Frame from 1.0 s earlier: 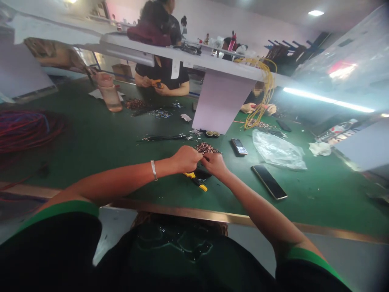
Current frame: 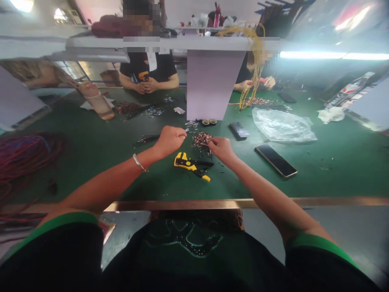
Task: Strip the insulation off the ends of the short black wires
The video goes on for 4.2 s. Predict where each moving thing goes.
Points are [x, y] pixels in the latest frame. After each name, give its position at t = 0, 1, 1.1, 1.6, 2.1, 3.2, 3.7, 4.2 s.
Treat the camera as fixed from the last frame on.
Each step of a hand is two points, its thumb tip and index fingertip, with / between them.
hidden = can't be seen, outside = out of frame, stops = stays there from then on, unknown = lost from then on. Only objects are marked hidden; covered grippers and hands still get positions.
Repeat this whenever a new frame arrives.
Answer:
yellow and black wire stripper: [189, 164] [186, 163] [187, 163] [204, 147] [210, 149] [208, 141] [211, 141] [213, 141]
left hand: [181, 137]/[186, 140] [163, 149]/[167, 150] [161, 150]/[165, 151] [170, 137]/[173, 139] [180, 130]/[183, 133] [188, 132]/[192, 135] [190, 132]/[193, 135] [192, 131]/[196, 135]
right hand: [211, 143]/[209, 148] [196, 175]/[192, 161] [197, 173]/[193, 159] [211, 161]/[201, 145] [209, 166]/[203, 154] [206, 159]/[198, 146] [210, 160]/[199, 146] [210, 160]/[200, 147]

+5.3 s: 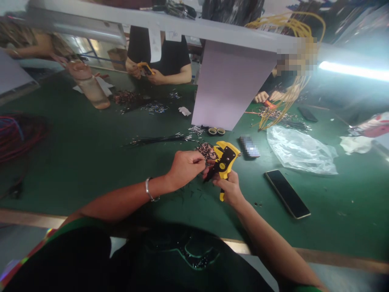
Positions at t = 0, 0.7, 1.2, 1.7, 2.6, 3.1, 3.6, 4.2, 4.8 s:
yellow and black wire stripper: [224, 163] [215, 167] [209, 168] [209, 168] [208, 167] [209, 164] [221, 162] [219, 168] [217, 171]
short black wires: [205, 161] [207, 166] [201, 167] [202, 167] [202, 166] [203, 164] [199, 150] [201, 153] [200, 157]
left hand: [199, 161]/[204, 167] [205, 167]/[206, 175] [210, 170]/[211, 173] [210, 171]/[210, 174] [204, 169]/[199, 176] [206, 166]/[203, 172] [199, 152]/[198, 154] [198, 154]/[200, 156] [198, 157]/[200, 159]
right hand: [214, 182]/[210, 165] [210, 182]/[207, 177] [212, 180]/[212, 163] [211, 180]/[211, 169] [210, 179]/[211, 177] [209, 175]/[212, 176] [215, 176]/[213, 168] [214, 187]/[206, 175] [210, 188]/[204, 178]

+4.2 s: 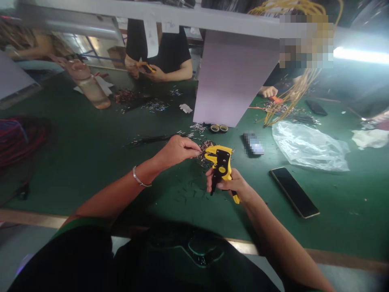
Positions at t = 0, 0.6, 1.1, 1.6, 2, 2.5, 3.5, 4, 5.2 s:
yellow and black wire stripper: [222, 167] [220, 170] [219, 171] [215, 172] [212, 169] [215, 168] [232, 161] [235, 158] [221, 162]
short black wires: [202, 152] [202, 156] [201, 156] [199, 154] [198, 152] [201, 154] [210, 167] [208, 159] [204, 150]
left hand: [200, 153]/[202, 155] [200, 156]/[202, 158] [198, 156]/[202, 158] [196, 155]/[200, 156] [195, 154]/[199, 154] [193, 154]/[198, 155] [207, 168]/[201, 174] [201, 159]/[202, 165] [200, 151]/[203, 155]
right hand: [217, 187]/[208, 175] [212, 188]/[207, 177] [210, 187]/[208, 182] [206, 186]/[207, 181] [205, 183]/[206, 179] [203, 181]/[206, 177] [216, 173]/[219, 167] [219, 170]/[221, 164] [212, 178]/[209, 165]

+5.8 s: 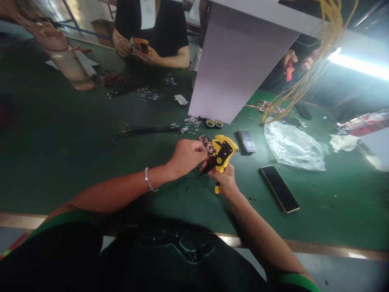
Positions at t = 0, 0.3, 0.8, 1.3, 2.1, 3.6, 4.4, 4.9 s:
yellow and black wire stripper: [221, 157] [218, 159] [211, 161] [210, 163] [209, 163] [222, 160] [216, 167] [216, 169]
short black wires: [208, 155] [208, 156] [205, 158] [204, 158] [204, 157] [202, 143] [201, 150] [201, 151]
left hand: [204, 154]/[207, 159] [205, 158]/[209, 163] [210, 162]/[212, 161] [212, 164]/[211, 165] [212, 166]/[212, 164] [201, 145]/[201, 145] [202, 151]/[202, 152] [200, 153]/[201, 154]
right hand: [209, 173]/[208, 161] [207, 173]/[206, 165] [209, 173]/[210, 161] [209, 173]/[211, 162] [207, 174]/[208, 170] [214, 178]/[209, 163] [208, 184]/[203, 172] [206, 183]/[204, 176]

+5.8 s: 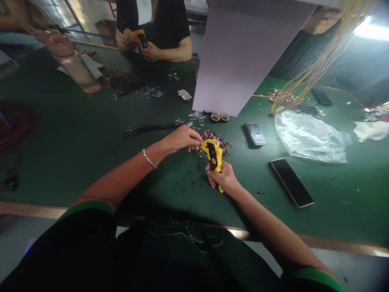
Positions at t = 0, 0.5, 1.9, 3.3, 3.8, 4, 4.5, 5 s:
yellow and black wire stripper: [213, 157] [233, 152] [229, 154] [222, 157] [218, 156] [216, 157] [215, 157] [217, 154]
short black wires: [202, 143] [204, 143] [205, 137] [214, 158] [212, 158] [209, 159] [208, 157] [211, 154]
left hand: [201, 146]/[204, 145] [203, 145]/[205, 149] [203, 138]/[206, 140] [209, 157]/[208, 164] [211, 158]/[213, 165] [214, 159]/[215, 165] [213, 160]/[211, 167] [211, 158]/[212, 162]
right hand: [207, 174]/[210, 171] [218, 167]/[221, 159] [215, 172]/[214, 155] [211, 171]/[215, 171] [216, 171]/[217, 157] [216, 170]/[218, 156] [217, 170]/[217, 165] [215, 166]/[218, 167]

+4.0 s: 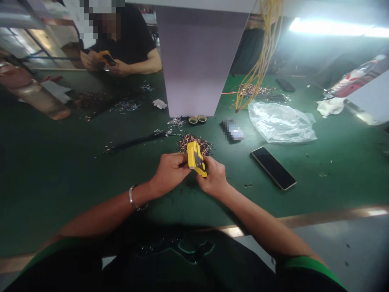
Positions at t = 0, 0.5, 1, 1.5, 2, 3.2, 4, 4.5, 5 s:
yellow and black wire stripper: [196, 160] [196, 160] [198, 157] [212, 157] [204, 164] [204, 167] [200, 165] [201, 161] [213, 151]
short black wires: [187, 164] [186, 163] [190, 159] [187, 147] [187, 151] [186, 154] [184, 153] [181, 150] [187, 151]
left hand: [191, 163]/[194, 169] [191, 164]/[191, 172] [190, 162]/[193, 166] [184, 150]/[185, 149] [186, 152]/[187, 151] [185, 157]/[187, 156] [181, 153]/[184, 154] [178, 152]/[182, 152] [181, 152]/[187, 156]
right hand: [199, 173]/[197, 159] [200, 173]/[199, 168] [198, 169]/[201, 169] [207, 176]/[201, 166] [202, 185]/[194, 174] [198, 184]/[196, 179] [195, 181]/[196, 177] [195, 179]/[197, 174] [200, 167]/[201, 158]

